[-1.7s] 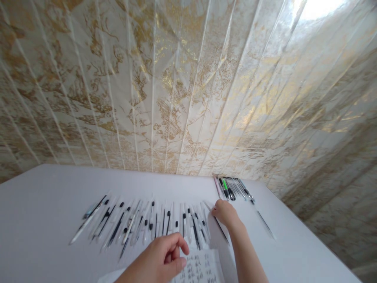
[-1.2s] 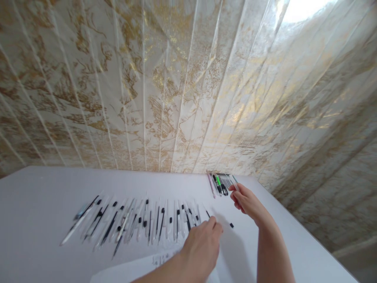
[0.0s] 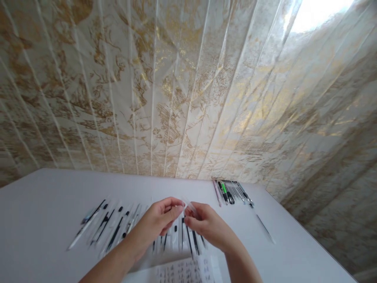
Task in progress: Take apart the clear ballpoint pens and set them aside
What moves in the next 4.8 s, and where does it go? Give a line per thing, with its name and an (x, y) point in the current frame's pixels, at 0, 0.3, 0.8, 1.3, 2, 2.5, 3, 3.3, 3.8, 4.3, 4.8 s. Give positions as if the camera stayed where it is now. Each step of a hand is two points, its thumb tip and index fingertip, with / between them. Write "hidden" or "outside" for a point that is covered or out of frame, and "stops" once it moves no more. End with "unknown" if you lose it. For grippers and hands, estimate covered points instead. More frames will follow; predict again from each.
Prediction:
clear ballpoint pen barrel: (191, 211) (177, 210) (159, 221) (167, 213) (194, 218) (195, 219) (185, 222) (174, 219) (158, 236) (158, 235) (167, 259)
black ink refill: (184, 210) (159, 205) (137, 188) (139, 203) (178, 207) (183, 203) (171, 236) (166, 238) (141, 197) (150, 201) hidden
left hand: (186, 205)/(185, 210) (158, 182)/(153, 192) (130, 168)/(124, 178) (145, 180)/(138, 186) (170, 209)/(163, 220) (167, 215)/(157, 227) (134, 192)/(137, 189) (171, 200)/(167, 209) (136, 171)/(131, 184) (148, 179)/(146, 189) (161, 188)/(174, 207)
right hand: (186, 219)/(191, 221) (173, 210)/(173, 222) (158, 221)/(158, 241) (161, 216)/(162, 222) (188, 193)/(188, 203) (196, 191)/(198, 203) (171, 209)/(178, 220) (163, 215)/(164, 233) (148, 238)/(148, 269) (149, 236)/(148, 268) (157, 221)/(154, 254)

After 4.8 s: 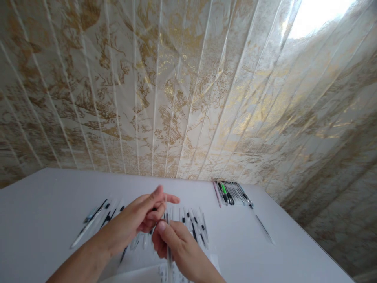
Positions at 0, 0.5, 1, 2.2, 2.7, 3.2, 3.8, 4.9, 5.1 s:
clear ballpoint pen barrel: (169, 255) (171, 248) (172, 214) (180, 231) (180, 227) (179, 225) (177, 224) (170, 220) (173, 224)
small black pen cap: hidden (160, 200) (165, 201) (171, 209) (173, 207) (173, 207) hidden hidden hidden
left hand: (163, 188)/(175, 206) (164, 195)/(169, 192) (168, 196)/(170, 202) (173, 204)/(173, 204) (174, 204)/(175, 205) (174, 201)/(172, 207) (178, 203)/(171, 213) (166, 194)/(160, 204) (166, 192)/(162, 200)
right hand: (159, 219)/(156, 251) (173, 207)/(168, 235) (167, 212)/(168, 233) (167, 217)/(169, 242) (167, 214)/(170, 242) (166, 215)/(169, 240) (164, 215)/(170, 240) (161, 219)/(173, 234) (165, 213)/(167, 238)

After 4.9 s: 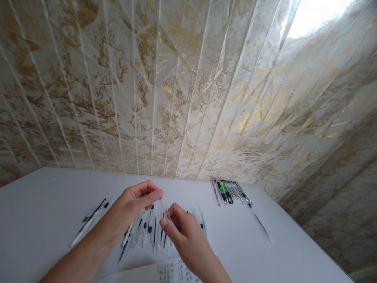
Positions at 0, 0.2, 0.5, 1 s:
clear ballpoint pen barrel: (169, 218) (172, 222) (175, 228) (184, 208)
small black pen cap: hidden hidden (160, 196) (188, 184)
left hand: (166, 193)/(160, 202) (165, 190)/(161, 199) (163, 189)/(162, 195) (167, 215)/(172, 214)
right hand: (160, 217)/(172, 232) (165, 212)/(166, 236) (173, 210)/(169, 237) (188, 195)/(183, 212)

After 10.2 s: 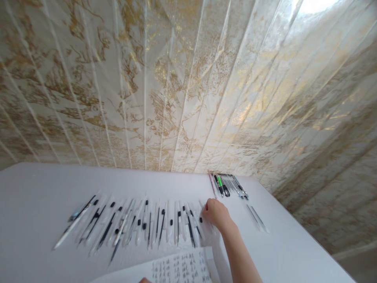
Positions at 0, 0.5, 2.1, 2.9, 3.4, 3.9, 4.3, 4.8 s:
clear ballpoint pen barrel: hidden hidden hidden (124, 214) (147, 216) (149, 220) (150, 224) (149, 232)
black ink refill: hidden (206, 210) (123, 212) hidden hidden hidden hidden hidden
small black pen cap: hidden hidden hidden (163, 223) (166, 207) (168, 210) (162, 218) (157, 228)

